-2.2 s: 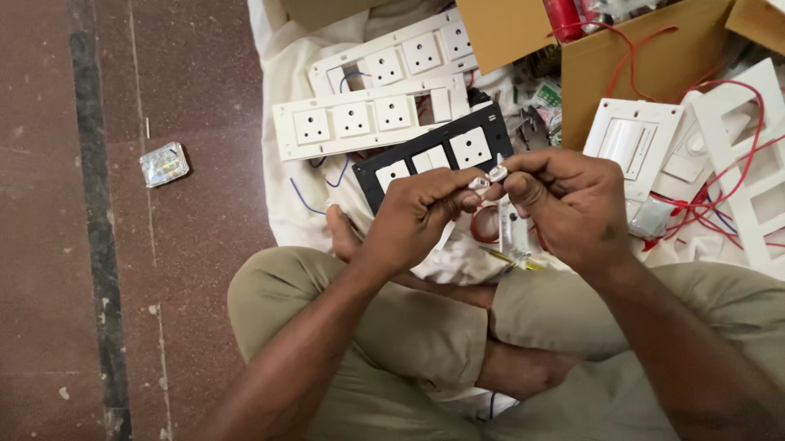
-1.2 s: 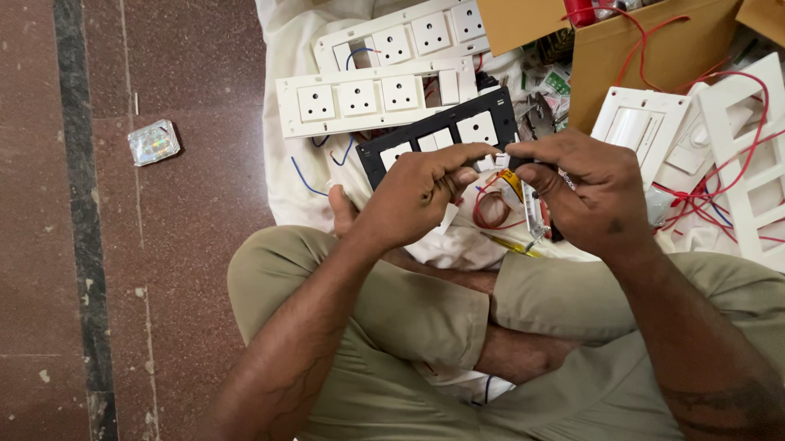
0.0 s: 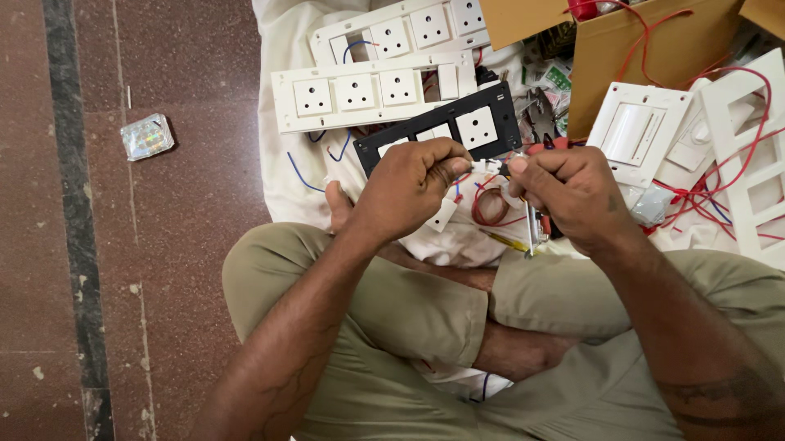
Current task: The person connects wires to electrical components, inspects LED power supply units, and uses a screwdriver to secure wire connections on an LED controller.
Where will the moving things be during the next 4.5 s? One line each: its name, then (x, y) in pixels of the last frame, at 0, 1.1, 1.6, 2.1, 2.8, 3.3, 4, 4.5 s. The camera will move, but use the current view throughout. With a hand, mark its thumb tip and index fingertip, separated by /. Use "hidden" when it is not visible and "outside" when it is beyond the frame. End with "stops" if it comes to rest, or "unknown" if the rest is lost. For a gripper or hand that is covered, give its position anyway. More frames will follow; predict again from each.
white square LED panel light: (534, 225) (534, 224) (530, 223) (528, 206) (505, 184) (465, 190) (494, 171) (430, 207)
small white LED driver with cable: hidden hidden hidden hidden (441, 145) (417, 76) (389, 90) (428, 134)
left hand: (465, 163)/(461, 163) (470, 165)/(465, 168) (473, 164)/(469, 170) (482, 146)/(476, 142) (432, 111)/(457, 93) (409, 105)/(424, 63) (360, 60)/(374, 97) (408, 90)/(411, 115)
right hand: (515, 166)/(515, 198) (509, 169)/(504, 183) (505, 172)/(500, 169) (522, 155)/(516, 170) (518, 151)/(527, 87) (474, 233)/(466, 153) (528, 201)/(506, 137) (454, 211)/(462, 155)

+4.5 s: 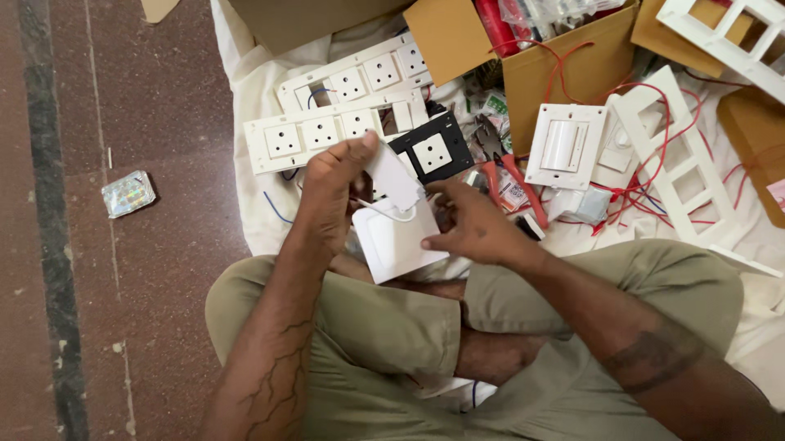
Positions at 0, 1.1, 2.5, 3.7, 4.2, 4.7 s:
white square LED panel light: (400, 239) (433, 175) (600, 82) (324, 55) stops
small white LED driver with cable: (391, 174) (404, 172) (619, 57) (349, 91) stops
left hand: (368, 139)/(374, 159) (387, 143)/(398, 130) (418, 169)/(405, 168) (433, 225)/(428, 205) (435, 233)/(425, 210) (433, 233)/(425, 211)
right hand: (421, 241)/(425, 190) (476, 169)/(465, 185) (627, 91)/(616, 76) (378, 38)/(395, 35) (413, 250)/(429, 234) (514, 341)/(531, 312)

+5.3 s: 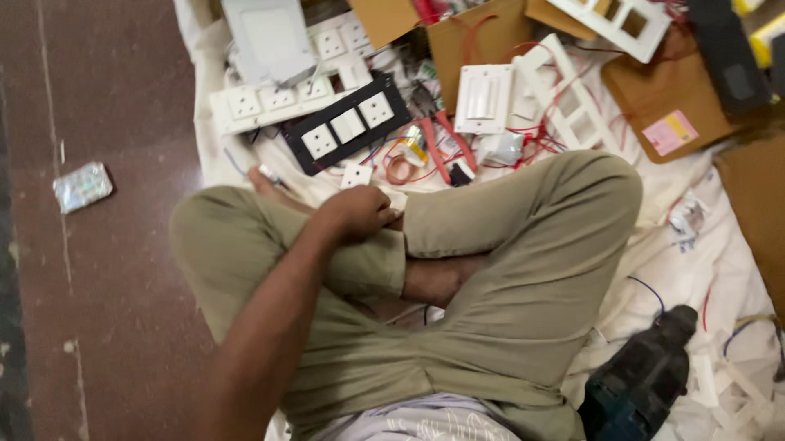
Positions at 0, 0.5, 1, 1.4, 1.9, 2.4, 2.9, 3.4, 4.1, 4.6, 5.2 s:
black switchboard with white sockets: (347, 126) (347, 126) (347, 126) (347, 126) (347, 126) (347, 126) (347, 126) (347, 126) (332, 128) (339, 168) (333, 147)
left hand: (400, 221)/(383, 217) (410, 171)/(393, 198) (425, 206)/(405, 233) (417, 208)/(397, 231) (354, 234)/(345, 238) (360, 224)/(348, 223) (352, 224)/(342, 218) (235, 172)/(226, 146) (346, 139)/(331, 81) (360, 149)/(352, 152) (347, 145)/(331, 121)
right hand: (618, 318)/(650, 284) (618, 397)/(641, 360) (607, 324)/(630, 303) (555, 174)/(579, 150) (368, 223)/(362, 217) (376, 210)/(371, 199) (383, 203)/(384, 192) (388, 186)/(382, 169) (371, 128)/(382, 111) (411, 51)/(419, 15) (402, 52)/(421, 4)

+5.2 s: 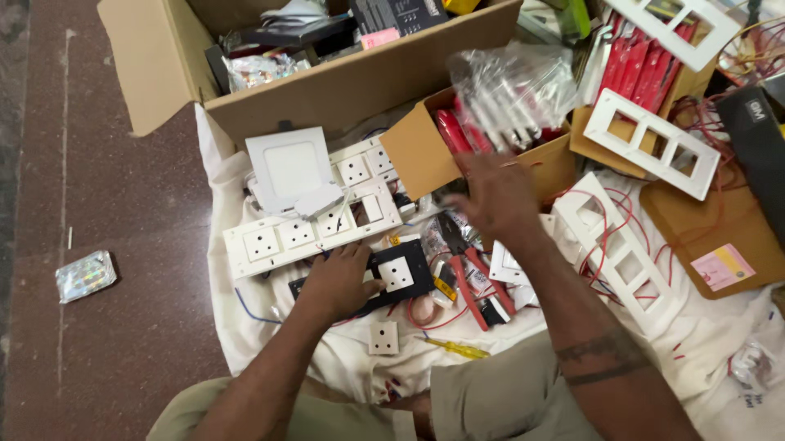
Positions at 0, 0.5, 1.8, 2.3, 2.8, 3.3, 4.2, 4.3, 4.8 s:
clear plastic bag of parts: (515, 92) (552, 35) (551, 63) stops
flat black Arisht box: (399, 15) (399, 15) (399, 15) (386, 6) outside outside (309, 215) (313, 229) (354, 264)
grey LED power supply box: hidden hidden hidden hidden (356, 37) (356, 37) (353, 34) (351, 9) (450, 246)
left hand: (379, 287)/(363, 253) (378, 287)/(364, 257) (390, 293)/(372, 264) (396, 297)/(380, 264) (399, 298)/(384, 268) (396, 263)/(379, 241) (367, 204)/(376, 205) (375, 213)/(377, 219) (382, 239)/(370, 229)
right hand: (447, 193)/(472, 145) (462, 159)/(503, 109) (469, 139)/(457, 91) (377, 38)/(417, 13) outside outside (348, 39)/(365, 39) outside/(359, 4) (476, 197)/(454, 200)

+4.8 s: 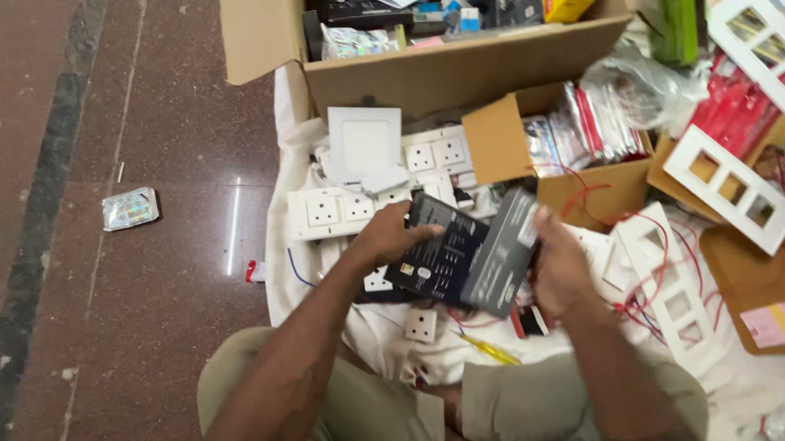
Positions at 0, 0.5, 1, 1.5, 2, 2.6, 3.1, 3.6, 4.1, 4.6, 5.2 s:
flat black Arisht box: (439, 251) (457, 252) (490, 231) stops
grey LED power supply box: (503, 254) (487, 272) (465, 259) (478, 253) (457, 263) (456, 264) (465, 260) (474, 258) (459, 266) (470, 277) (475, 278)
left hand: (440, 233)/(426, 222) (438, 246)/(398, 223) (448, 234)/(476, 254) (470, 286)/(470, 225) (439, 273)/(458, 233) (432, 280)/(452, 243) (460, 283)/(464, 236) (462, 276)/(457, 227) (465, 269)/(451, 232) (441, 291)/(465, 251) (440, 277)/(457, 244)
right hand: (545, 211)/(519, 209) (513, 229)/(501, 215) (487, 247)/(493, 217) (514, 270)/(504, 232) (486, 260)/(486, 243) (480, 261)/(476, 244) (497, 249)/(489, 240) (508, 280)/(496, 242) (467, 271)/(475, 251) (505, 267)/(495, 250) (488, 257)/(483, 245)

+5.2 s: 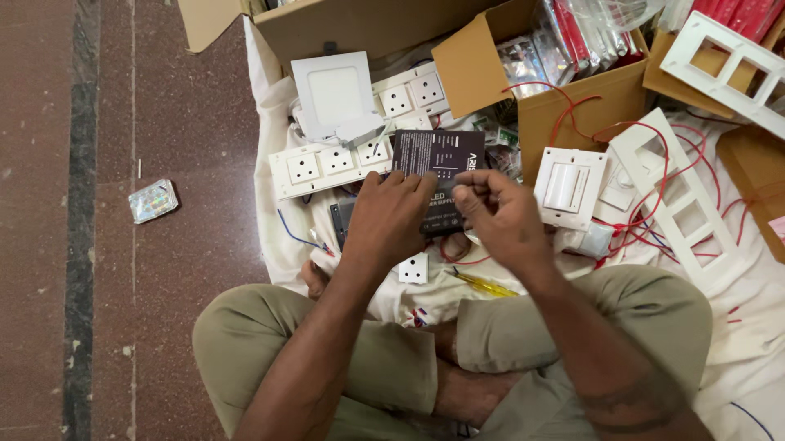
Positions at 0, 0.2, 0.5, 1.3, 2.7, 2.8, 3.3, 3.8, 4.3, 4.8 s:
grey LED power supply box: (432, 208) (430, 209) (431, 203) (426, 176) (279, 162) (300, 179) (285, 195) stops
perforated metal power supply: hidden hidden hidden hidden (458, 153) (469, 140) (426, 151) (394, 178) (396, 184) (397, 185)
left hand: (418, 221)/(428, 184) (418, 216)/(427, 184) (412, 205)/(436, 172) (436, 221)/(415, 128) (216, 131)/(208, 133) (269, 130)/(253, 123) (324, 112)/(350, 106) (342, 135)/(375, 117) (358, 136)/(355, 119) (354, 138)/(358, 122)
right hand: (459, 192)/(457, 182) (450, 184)/(455, 180) (447, 191)/(437, 187) (482, 160)/(429, 182) (507, 156)/(494, 156) (510, 152)/(501, 147) (460, 181)/(461, 156) (416, 233)/(416, 177) stops

